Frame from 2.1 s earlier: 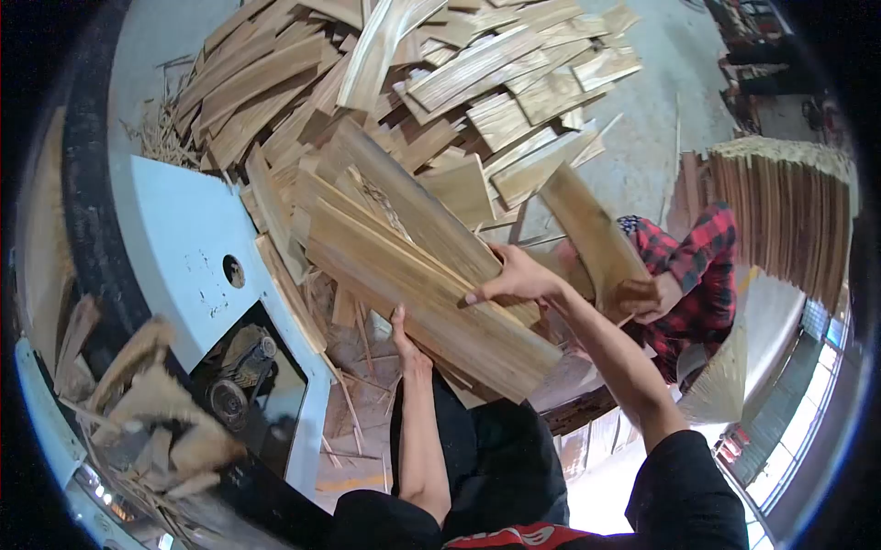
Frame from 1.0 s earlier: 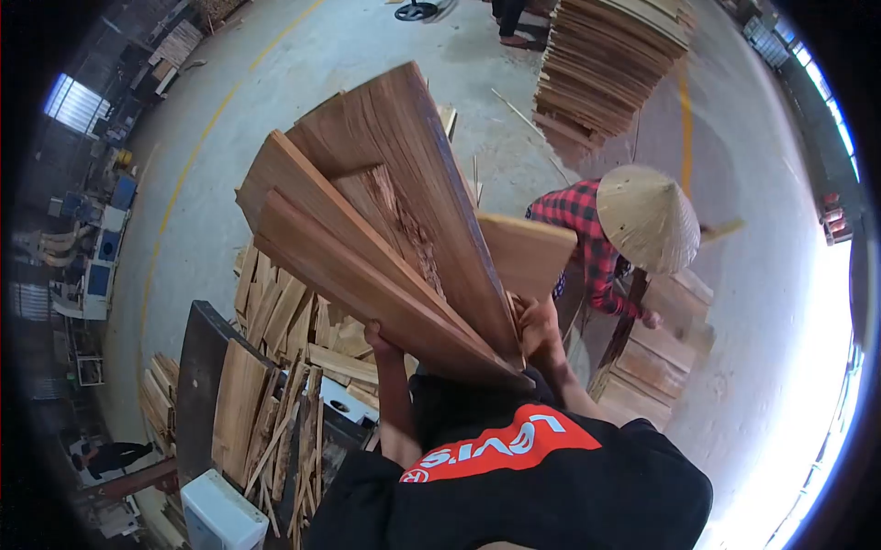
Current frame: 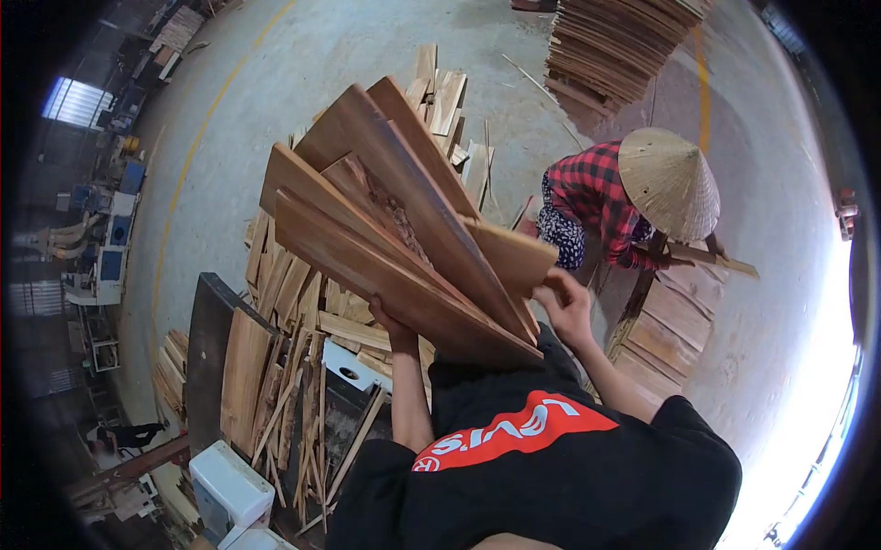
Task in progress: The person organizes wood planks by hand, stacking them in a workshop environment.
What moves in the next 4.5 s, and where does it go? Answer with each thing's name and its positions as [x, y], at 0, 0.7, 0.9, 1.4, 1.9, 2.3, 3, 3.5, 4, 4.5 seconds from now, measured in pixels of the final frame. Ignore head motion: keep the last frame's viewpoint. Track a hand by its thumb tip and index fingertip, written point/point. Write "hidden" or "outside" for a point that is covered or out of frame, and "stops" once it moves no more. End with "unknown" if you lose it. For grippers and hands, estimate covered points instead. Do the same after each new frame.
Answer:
bundle of wooden planks: [399, 241] [420, 249] [430, 251] [481, 223] [696, 285] [742, 393] [657, 430] [622, 440] [627, 442] [623, 435]
left hand: [367, 299]/[383, 276] [370, 304]/[382, 280] [367, 306]/[380, 277] [407, 284]/[430, 274] [619, 314]/[619, 302] [714, 393]/[709, 385] [667, 424]/[652, 417] [633, 436]/[618, 427] [634, 442]/[625, 432] [621, 454]/[641, 423]
right hand: [537, 293]/[538, 275] [495, 296]/[512, 250] [479, 324]/[499, 255] [529, 338]/[574, 282] [669, 417]/[701, 378] [694, 439]/[697, 438] [645, 454]/[635, 447] [611, 461]/[600, 456] [614, 462]/[607, 456] [595, 452]/[584, 446]

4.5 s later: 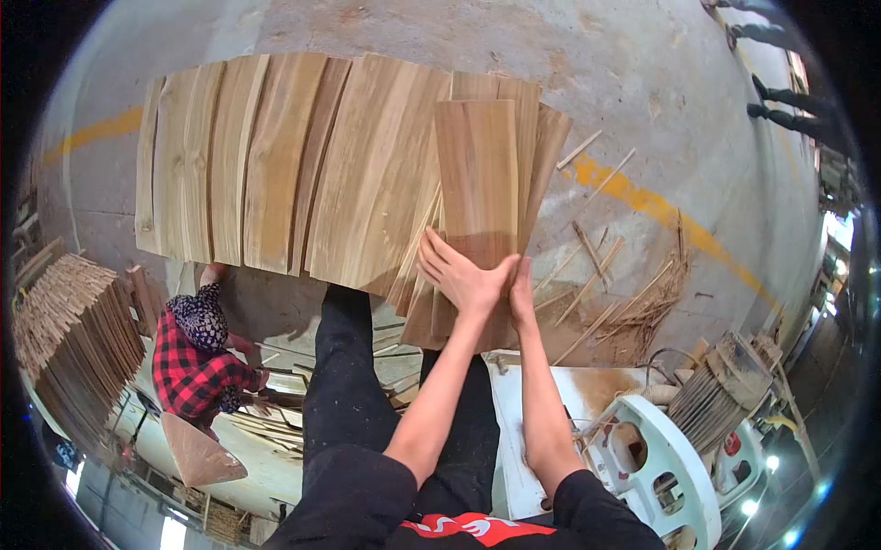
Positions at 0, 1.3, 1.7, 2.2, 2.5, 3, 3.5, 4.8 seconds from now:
bundle of wooden planks: [482, 206] [479, 209] [480, 208] [503, 218] [487, 223] [477, 224] [477, 225] [492, 212]
wide straight-grained plank: hidden hidden hidden [448, 183] [309, 167] [322, 158] stops
narrow wooden plank: hidden hidden hidden hidden [476, 226] [476, 226] [476, 226] [403, 183]
left hand: [512, 251]/[428, 226] [405, 196]/[347, 160] [460, 208]/[396, 173] [478, 229]/[397, 181] [336, 202]/[267, 164] [335, 189]/[276, 151] [333, 180]/[279, 156] [410, 222]/[362, 179]
right hand: [520, 258]/[515, 252] [501, 255]/[507, 249] [516, 253]/[514, 249] [528, 253]/[509, 245] [508, 251]/[509, 245] [497, 254]/[505, 248] [488, 253]/[503, 248] [497, 252]/[520, 243]

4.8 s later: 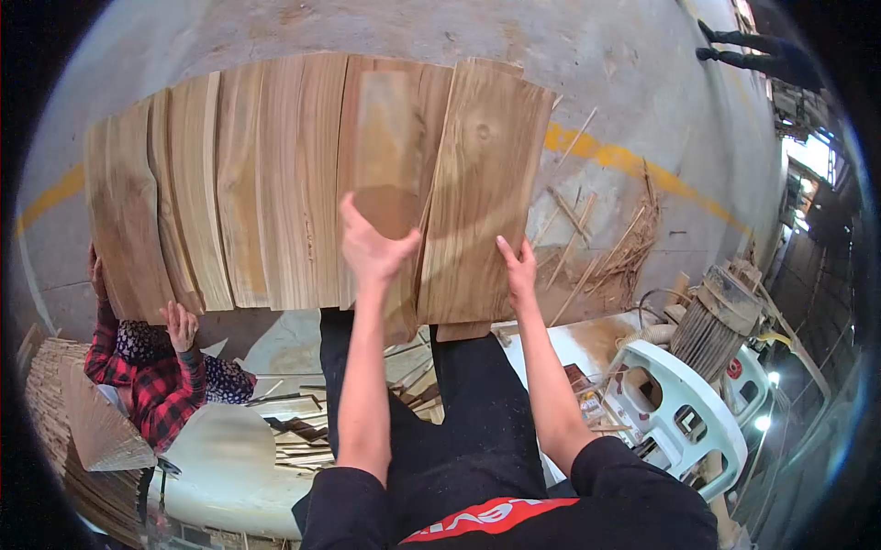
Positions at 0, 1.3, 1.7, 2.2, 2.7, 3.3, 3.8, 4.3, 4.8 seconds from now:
bundle of wooden planks: [485, 199] [476, 210] [475, 211] [474, 207] [472, 207] stops
narrow wooden plank: [388, 186] [363, 182] [363, 182] [363, 182] [363, 182] [355, 170] [336, 163] [294, 180] [181, 206]
wide knotted plank: [482, 192] [222, 203] [215, 198] [217, 196] [215, 189] [221, 199] stops
thin bark strip: hidden [381, 145] [381, 145] [381, 145] [381, 145] [381, 145] [291, 180] [267, 178] [166, 216]
left hand: [415, 228]/[354, 192] [164, 206]/[176, 232] [190, 214]/[163, 214] [218, 215]/[169, 219] [303, 243]/[245, 202] [406, 205]/[328, 181] [341, 214]/[294, 192] [306, 216]/[260, 206] [195, 222]/[157, 227]
right hand: [500, 239]/[516, 224] [486, 235]/[509, 225] [484, 236]/[507, 224] [480, 238]/[508, 226] [477, 241]/[511, 228] [474, 244]/[512, 226] [438, 251]/[512, 225] [443, 248]/[515, 222] [447, 250]/[518, 224]

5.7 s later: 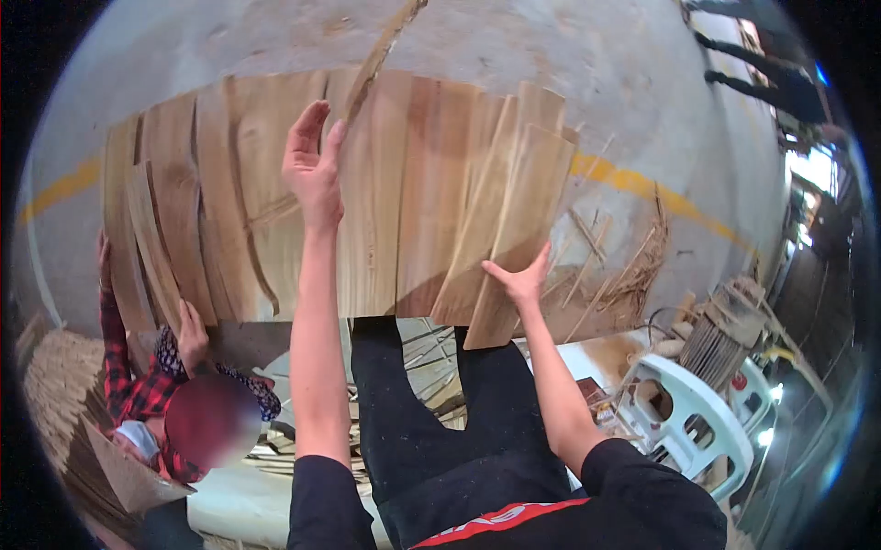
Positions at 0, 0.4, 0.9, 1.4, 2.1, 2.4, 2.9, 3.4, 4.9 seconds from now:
pale wooden plank: hidden hidden [531, 194] [533, 192] [485, 210] [303, 223] [278, 246] [271, 192] [273, 193]
light brown wooden plank: hidden hidden [560, 258] [567, 258] [565, 257] [554, 254] [542, 250] stops
left hand: [348, 126]/[332, 106] [494, 243]/[468, 222] [518, 226]/[484, 204] [544, 259]/[503, 227] [505, 266]/[451, 221] [334, 273]/[283, 245] [310, 293]/[265, 273] [298, 231]/[262, 214] [295, 241]/[230, 238]
right hand: [487, 264]/[552, 242] [509, 269]/[560, 245] [554, 269]/[555, 245] [558, 272]/[553, 250] [569, 267]/[549, 246] [560, 262]/[545, 244] [550, 253]/[537, 252] [541, 252]/[540, 239] [538, 251]/[543, 237]

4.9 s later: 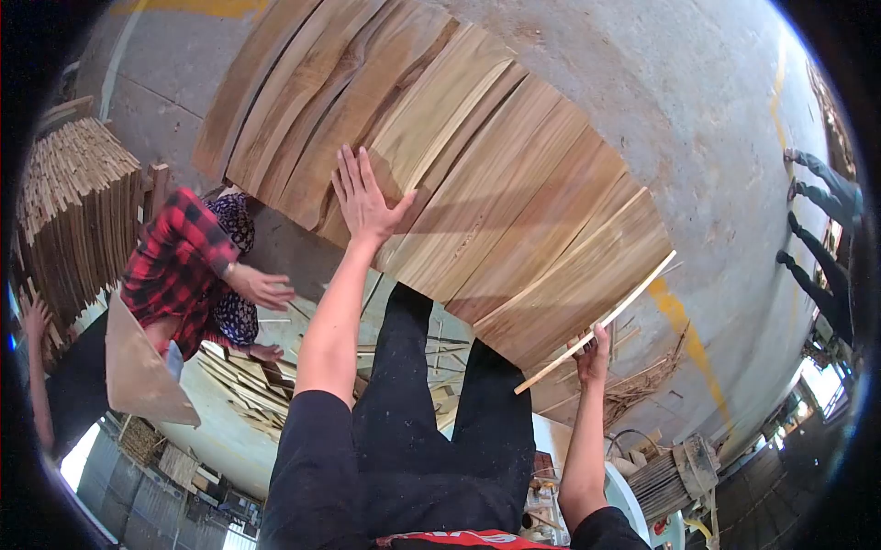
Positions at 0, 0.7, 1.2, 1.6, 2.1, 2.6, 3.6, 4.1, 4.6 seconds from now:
light brown wooden plank: [602, 323] [602, 321] [608, 303] [563, 224] [506, 183] stops
broad wooden plank: [578, 282] [578, 282] [578, 282] [571, 262] [558, 243] [545, 234] [547, 224] [550, 223] [550, 230]
left hand: [417, 191]/[361, 147] [462, 215]/[413, 167] [601, 316]/[571, 294] [525, 230]/[506, 217] [497, 239]/[475, 171] unknown
right hand: [598, 327]/[601, 317] [592, 326]/[604, 323] [572, 319]/[598, 323] [576, 287]/[606, 307] [539, 266]/[604, 279] [520, 262]/[587, 271] [584, 262]/[617, 276] [598, 258]/[636, 261] [581, 268]/[621, 268]

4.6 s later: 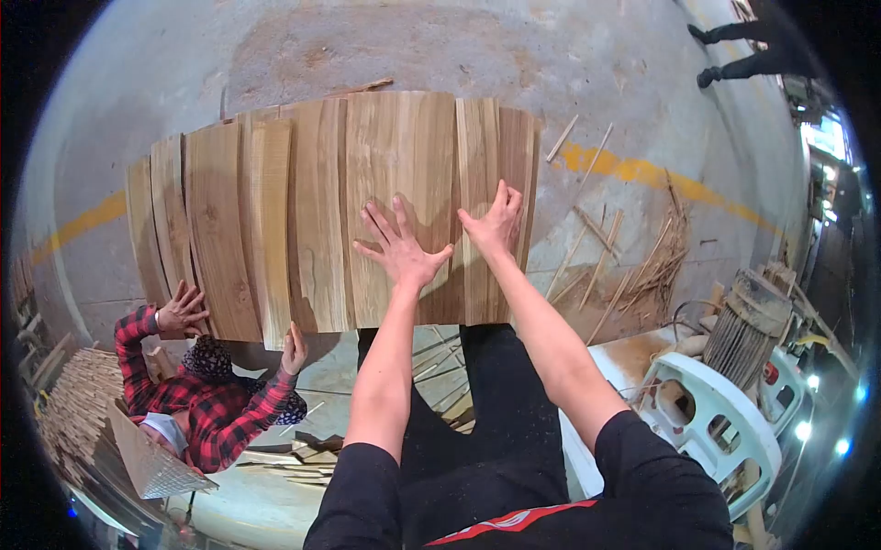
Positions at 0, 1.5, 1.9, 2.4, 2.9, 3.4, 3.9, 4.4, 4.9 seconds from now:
broad wooden plank: [402, 206] [387, 229] [387, 229] [387, 229] [387, 229] [387, 229] [387, 229] [387, 229] [398, 227]
wavy-edged pale plank: hidden [425, 445] [425, 445] [425, 445] [425, 444] [395, 446] [441, 380] [527, 218] [484, 232]
left hand: [450, 252]/[397, 196] [307, 340]/[321, 309] [400, 421]/[412, 414] [443, 439]/[443, 421] [415, 442]/[415, 432] [407, 450]/[405, 442] [482, 450]/[481, 437] [508, 386]/[497, 372] [391, 313]/[396, 311]
right hand: [465, 212]/[505, 182] [332, 258]/[336, 236] [464, 364]/[462, 351] [411, 399]/[422, 397] [413, 426]/[415, 420] [385, 446]/[379, 430] [475, 386]/[509, 379] [550, 259]/[544, 275] [494, 277]/[521, 273]

